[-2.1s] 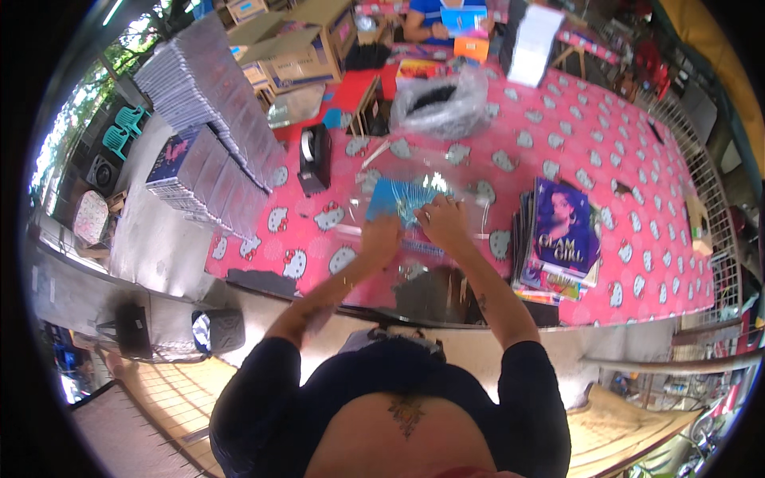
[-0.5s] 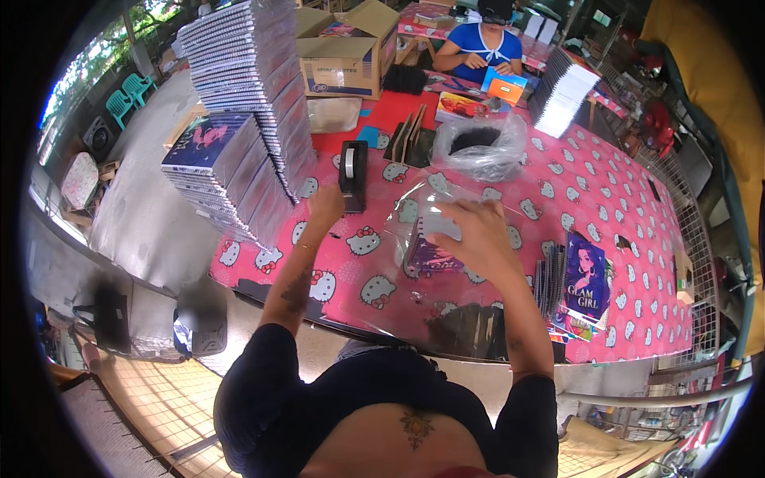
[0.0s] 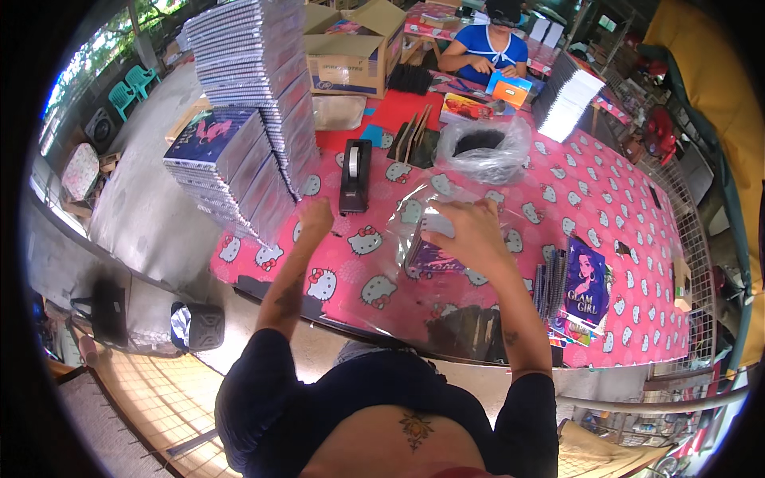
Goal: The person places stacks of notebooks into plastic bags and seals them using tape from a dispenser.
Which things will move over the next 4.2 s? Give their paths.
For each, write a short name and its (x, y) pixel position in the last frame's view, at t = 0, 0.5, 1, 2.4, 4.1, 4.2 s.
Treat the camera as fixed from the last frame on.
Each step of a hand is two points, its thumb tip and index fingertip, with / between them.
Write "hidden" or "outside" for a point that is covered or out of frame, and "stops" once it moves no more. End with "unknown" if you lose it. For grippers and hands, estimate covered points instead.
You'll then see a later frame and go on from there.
stack of spiral notebooks: (442, 245) (454, 243) (447, 248) (441, 243) (456, 242) (461, 239)
clear plastic wrap: (442, 233) (454, 231) (452, 232) (442, 226) (457, 237) (462, 234)
left hand: (334, 209)/(329, 203) (419, 200)/(426, 194) (466, 218)/(476, 180) (425, 169)/(425, 172) (458, 240)/(457, 202) (455, 240)/(450, 203)
right hand: (428, 237)/(435, 208) (477, 235)/(494, 195) (458, 262)/(454, 234) (460, 225)/(460, 208) (444, 274)/(422, 259) (458, 268)/(434, 251)

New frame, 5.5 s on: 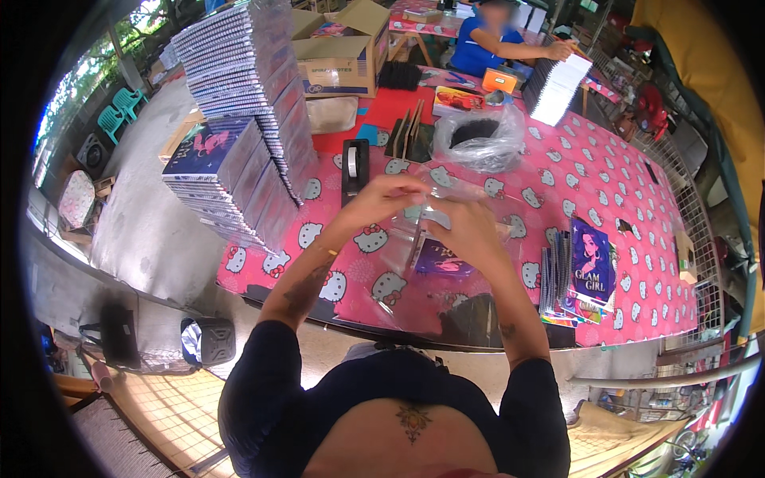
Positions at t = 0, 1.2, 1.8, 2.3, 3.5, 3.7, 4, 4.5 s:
stack of spiral notebooks: (445, 246) (454, 246) (453, 252) (457, 245) (452, 244) (446, 236) (240, 142) (202, 130)
clear plastic wrap: (445, 232) (455, 229) (456, 236) (456, 231) (452, 234) (445, 229) (240, 142) (202, 130)
left hand: (416, 201)/(423, 190) (451, 200)/(452, 179) (433, 247)/(447, 227) (427, 194)/(417, 179) (430, 219)/(435, 210) (427, 253)/(417, 226) (225, 158)/(190, 158) (452, 192)/(440, 168)
right hand: (430, 225)/(435, 201) (465, 207)/(465, 190) (470, 249)/(469, 241) (474, 221)/(473, 212) (478, 242)/(490, 209) (462, 253)/(476, 216) (541, 241)/(553, 203) (599, 271)/(603, 268)

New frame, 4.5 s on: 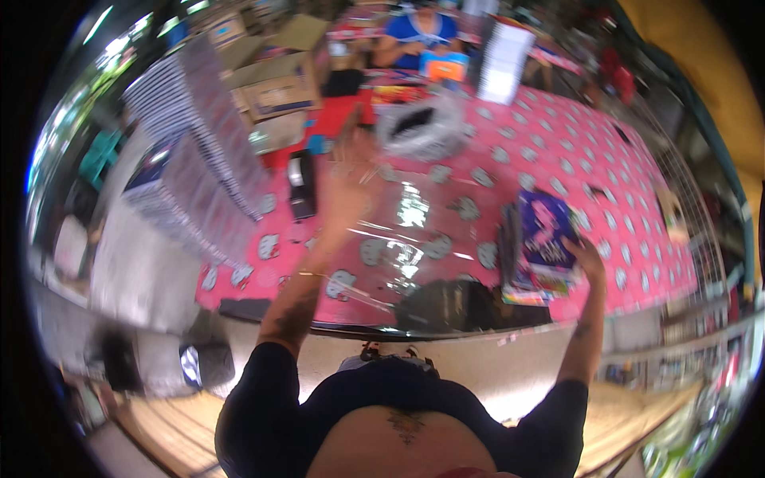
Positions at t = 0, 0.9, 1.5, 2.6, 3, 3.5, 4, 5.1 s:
stack of spiral notebooks: (545, 231) (480, 207) (263, 254) (260, 255) (294, 237) (413, 234) (406, 233) (404, 230)
clear plastic wrap: (418, 233) (418, 233) (418, 233) (418, 233) (418, 233) (418, 233) (418, 233) (407, 221)
left hand: (371, 180)/(358, 160) (452, 252)/(479, 231) (257, 274)/(236, 249) (260, 271)/(237, 232) (274, 240)/(262, 227) (398, 225)/(381, 228) (383, 226)/(367, 224) (354, 214)/(355, 215)
right hand: (565, 241)/(572, 237) (530, 190)/(506, 191) (270, 262)/(281, 215) (270, 274)/(269, 234) (331, 256)/(339, 232) (446, 242)/(448, 253) (450, 246)/(449, 251) (393, 276)/(399, 247)

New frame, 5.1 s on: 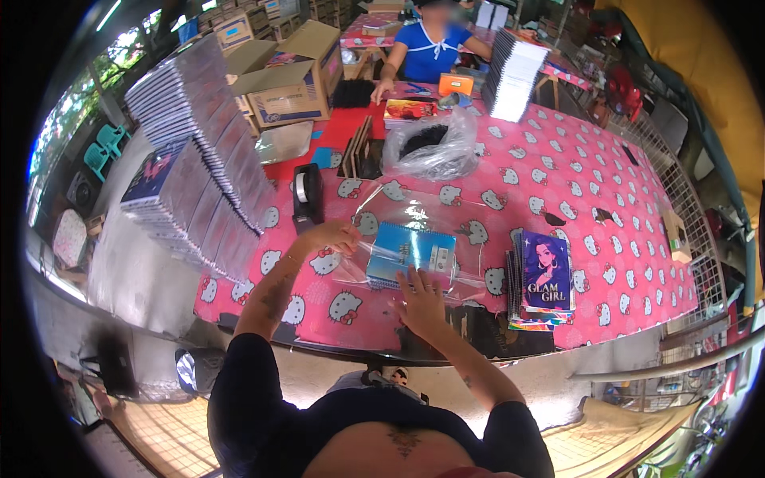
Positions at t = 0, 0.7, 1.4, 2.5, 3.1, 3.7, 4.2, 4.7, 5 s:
stack of spiral notebooks: (411, 257) (411, 257) (411, 257) (411, 257) (411, 257) (411, 257) (411, 257) (411, 254) (396, 244)
clear plastic wrap: (411, 245) (414, 259) (412, 246) (412, 246) (416, 245) (417, 250) (405, 247) (407, 243) (403, 231)
left hand: (358, 239)/(358, 239) (420, 208)/(424, 202) (413, 264)/(417, 255) (411, 271)/(413, 263) (345, 262)/(347, 250) (296, 239)/(292, 245) (415, 266)/(399, 263) (412, 284)/(415, 268) (345, 233)/(343, 218)
right hand: (397, 303)/(404, 275) (396, 308)/(399, 279) (393, 298)/(401, 274) (396, 297)/(409, 270) (419, 294)/(423, 268) (420, 296)/(424, 270) (415, 292)/(422, 268) (432, 212)/(433, 219) (448, 198)/(435, 206)

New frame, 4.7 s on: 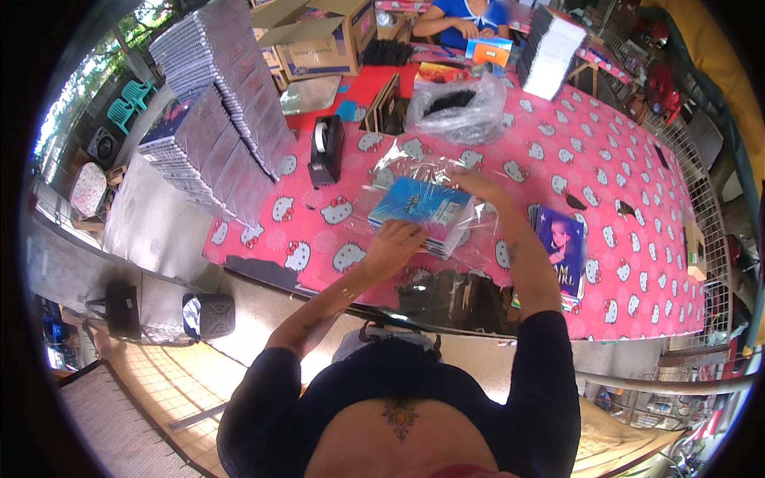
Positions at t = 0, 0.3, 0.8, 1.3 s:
stack of spiral notebooks: (421, 213) (406, 200) (384, 189) (382, 193)
clear plastic wrap: (423, 204) (412, 189) (384, 177) (383, 182)
left hand: (417, 243)/(422, 226) (357, 185)/(357, 170) (315, 179)/(316, 182) (366, 161)/(375, 149)
right hand: (448, 173)/(449, 181) (462, 158)/(450, 165) (376, 187)/(379, 158) (363, 189)/(371, 160)

